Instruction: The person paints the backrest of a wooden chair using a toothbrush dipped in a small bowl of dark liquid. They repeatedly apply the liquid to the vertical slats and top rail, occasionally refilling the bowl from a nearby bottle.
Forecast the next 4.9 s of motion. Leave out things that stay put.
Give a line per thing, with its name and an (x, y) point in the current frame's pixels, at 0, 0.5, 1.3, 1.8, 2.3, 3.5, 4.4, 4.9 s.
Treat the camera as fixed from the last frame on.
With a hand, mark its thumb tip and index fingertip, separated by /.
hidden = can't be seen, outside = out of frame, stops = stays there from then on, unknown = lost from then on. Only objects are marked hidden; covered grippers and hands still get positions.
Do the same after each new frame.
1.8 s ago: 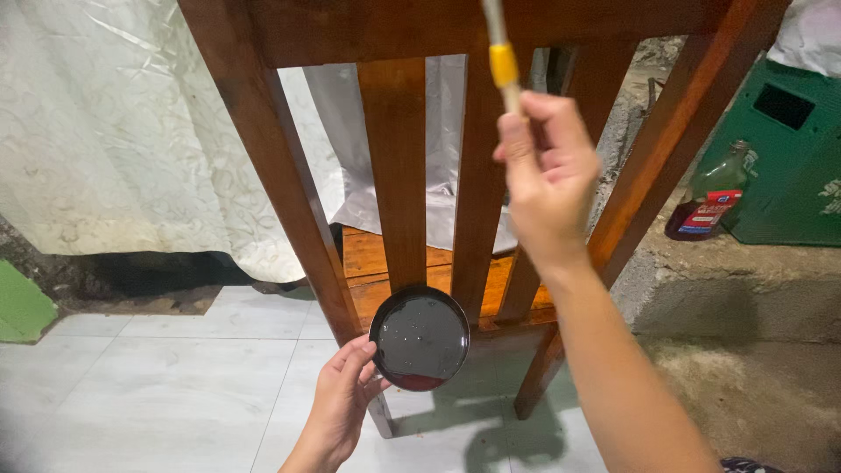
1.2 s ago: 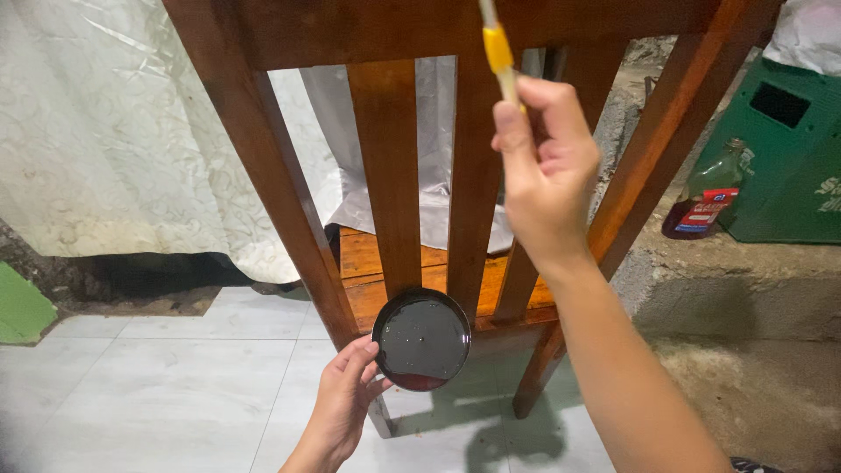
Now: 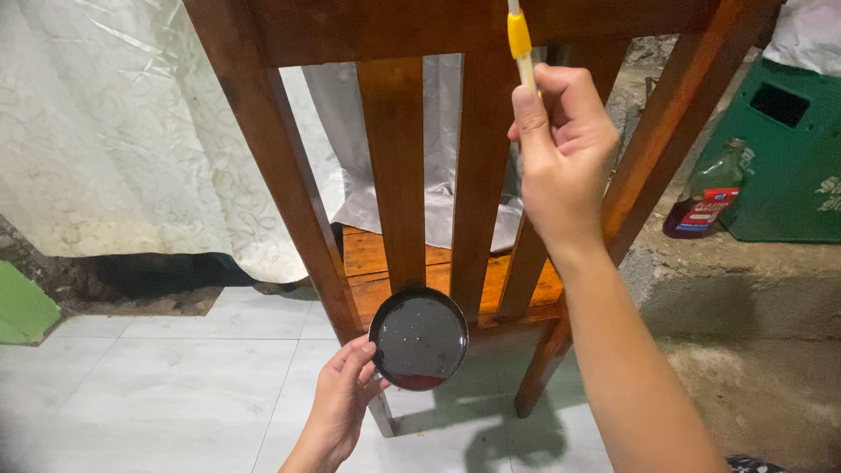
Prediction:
yellow and white toothbrush: (520, 42) (576, 37) (525, 25) (578, 19) (557, 3) (484, 325) (492, 365) (490, 334)
right hand: (518, 92)/(520, 84) (571, 82)/(570, 81) (524, 71)/(519, 69) (571, 61)/(570, 58) (553, 39)/(551, 45) (514, 335)/(499, 323) (520, 376)/(507, 357) (521, 346)/(496, 342)

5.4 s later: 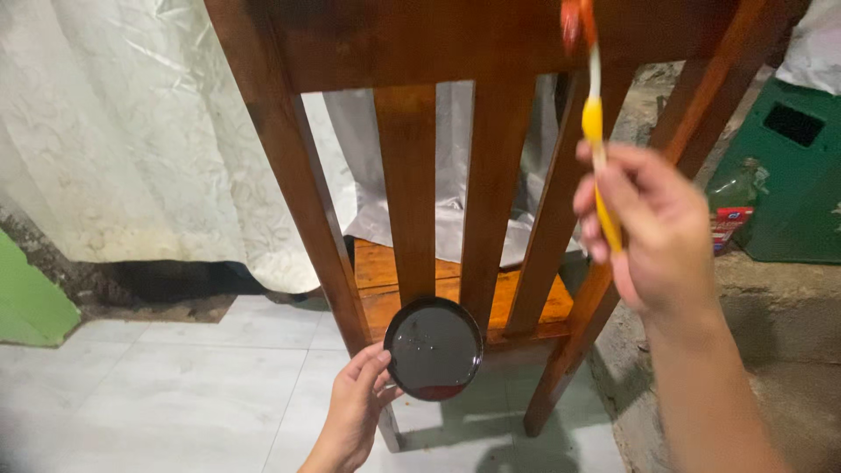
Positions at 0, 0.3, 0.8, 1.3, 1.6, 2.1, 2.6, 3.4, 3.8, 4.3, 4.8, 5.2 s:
yellow and white toothbrush: (594, 127) (566, 21) (636, 20) (570, 18) (524, 27) (631, 34) (543, 56) (532, 53) (627, 51) (527, 58) (589, 71) (608, 89)
right hand: (609, 173)/(590, 156) (570, 77)/(565, 59) (620, 68)/(624, 53) (558, 69)/(564, 56) (527, 81)/(528, 67) (612, 88)/(615, 83) (540, 108)/(540, 100) (531, 99)/(531, 91) (612, 93)/(616, 92) (523, 99)/(530, 96) (580, 114)/(580, 109) (599, 129)/(600, 129)

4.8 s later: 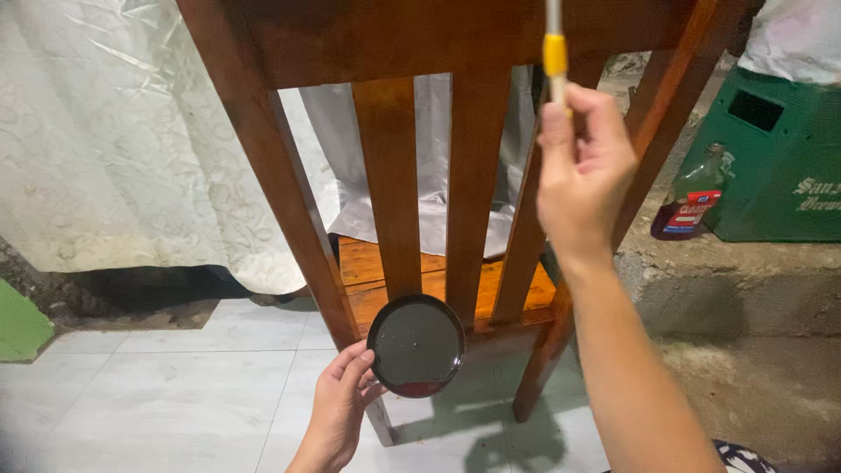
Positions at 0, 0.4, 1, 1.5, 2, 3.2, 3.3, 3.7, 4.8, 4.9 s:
small round black dish: (415, 346) (419, 348) (434, 347) (454, 355) (469, 354) (451, 339) (450, 340) (441, 342) stops
yellow and white toothbrush: (556, 62) (575, 80) (659, 81) (547, 306) (531, 348) (529, 298) (545, 250) (530, 235) (533, 236) (522, 237)
left hand: (367, 353)/(380, 344) (373, 354)/(385, 345) (388, 350)/(397, 344) (405, 354)/(414, 344) (421, 355)/(428, 342) (401, 343)/(411, 336) (399, 342)/(408, 336) (390, 346)/(402, 338) stops
right hand: (549, 105)/(549, 100) (568, 120)/(569, 119) (644, 125)/(644, 120) (588, 324)/(568, 307) (561, 364)/(550, 344) (563, 320)/(543, 307) (569, 275)/(556, 259) (561, 248)/(547, 229) (561, 256)/(556, 235) (550, 255)/(544, 242)

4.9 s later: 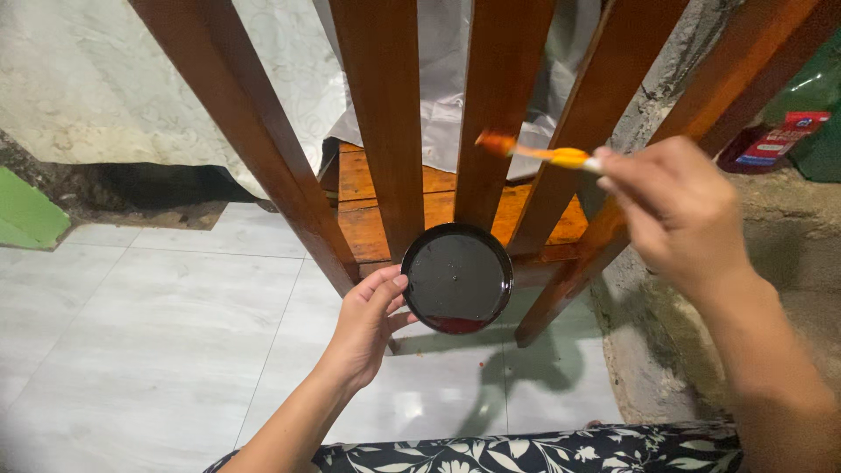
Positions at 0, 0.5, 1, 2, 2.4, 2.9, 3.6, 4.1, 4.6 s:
small round black dish: (456, 279) (456, 280) (459, 281) (482, 287) (475, 281) (476, 267) (473, 269) stops
yellow and white toothbrush: (572, 159) (557, 177) (546, 208) (555, 320) (551, 294) (660, 160) outside outside outside
left hand: (401, 279)/(413, 272) (403, 280)/(414, 274) (404, 281)/(415, 275) (432, 288)/(436, 272) (421, 279)/(428, 270) (422, 266)/(435, 259) (422, 270)/(432, 266) stops
right hand: (605, 185)/(600, 168) (590, 203)/(586, 175) (587, 229)/(570, 206) (591, 333)/(574, 311) (595, 309)/(567, 290) (691, 205)/(654, 186) outside outside (762, 1)/outside

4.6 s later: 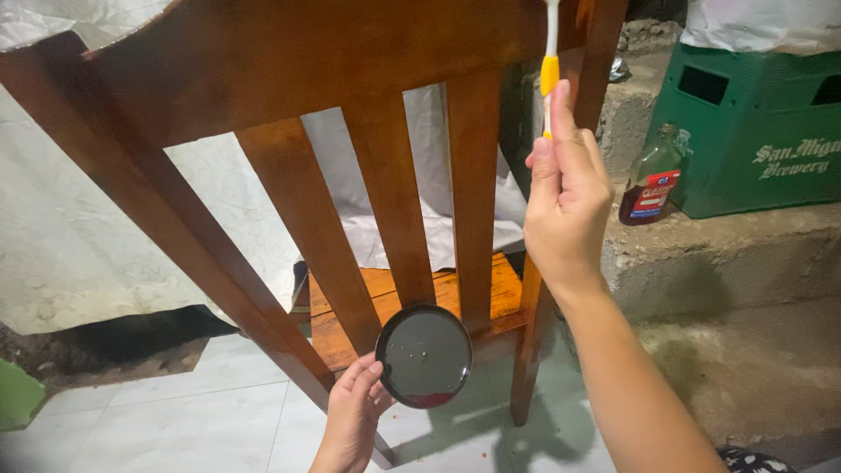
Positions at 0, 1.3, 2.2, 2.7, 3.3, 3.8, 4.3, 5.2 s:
yellow and white toothbrush: (549, 78) (497, 78) (598, 48) (575, 104) (461, 126) (558, 97) (527, 135) (493, 275)
right hand: (539, 145)/(558, 94) (499, 144)/(514, 95) (583, 113)/(609, 61) (559, 161)/(585, 108) (466, 184)/(471, 134) (547, 158)/(568, 106) (520, 193)/(541, 141) (522, 298)/(512, 278)

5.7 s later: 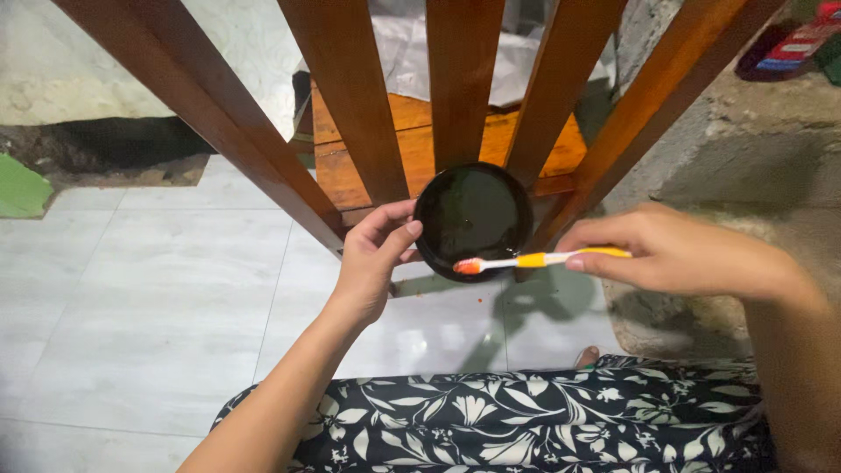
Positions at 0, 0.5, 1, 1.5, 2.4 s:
small round black dish: (473, 222) (470, 221) (484, 190) (573, 127) (538, 146)
yellow and white toothbrush: (537, 260) (554, 246) (595, 178) outside hidden
left hand: (416, 225)/(421, 206) (419, 227)/(422, 209) (420, 188)/(433, 185) (483, 138)/(497, 136) (463, 154)/(477, 153)
right hand: (573, 270)/(556, 256) (585, 250)/(579, 236) (623, 187)/(621, 186) outside unknown

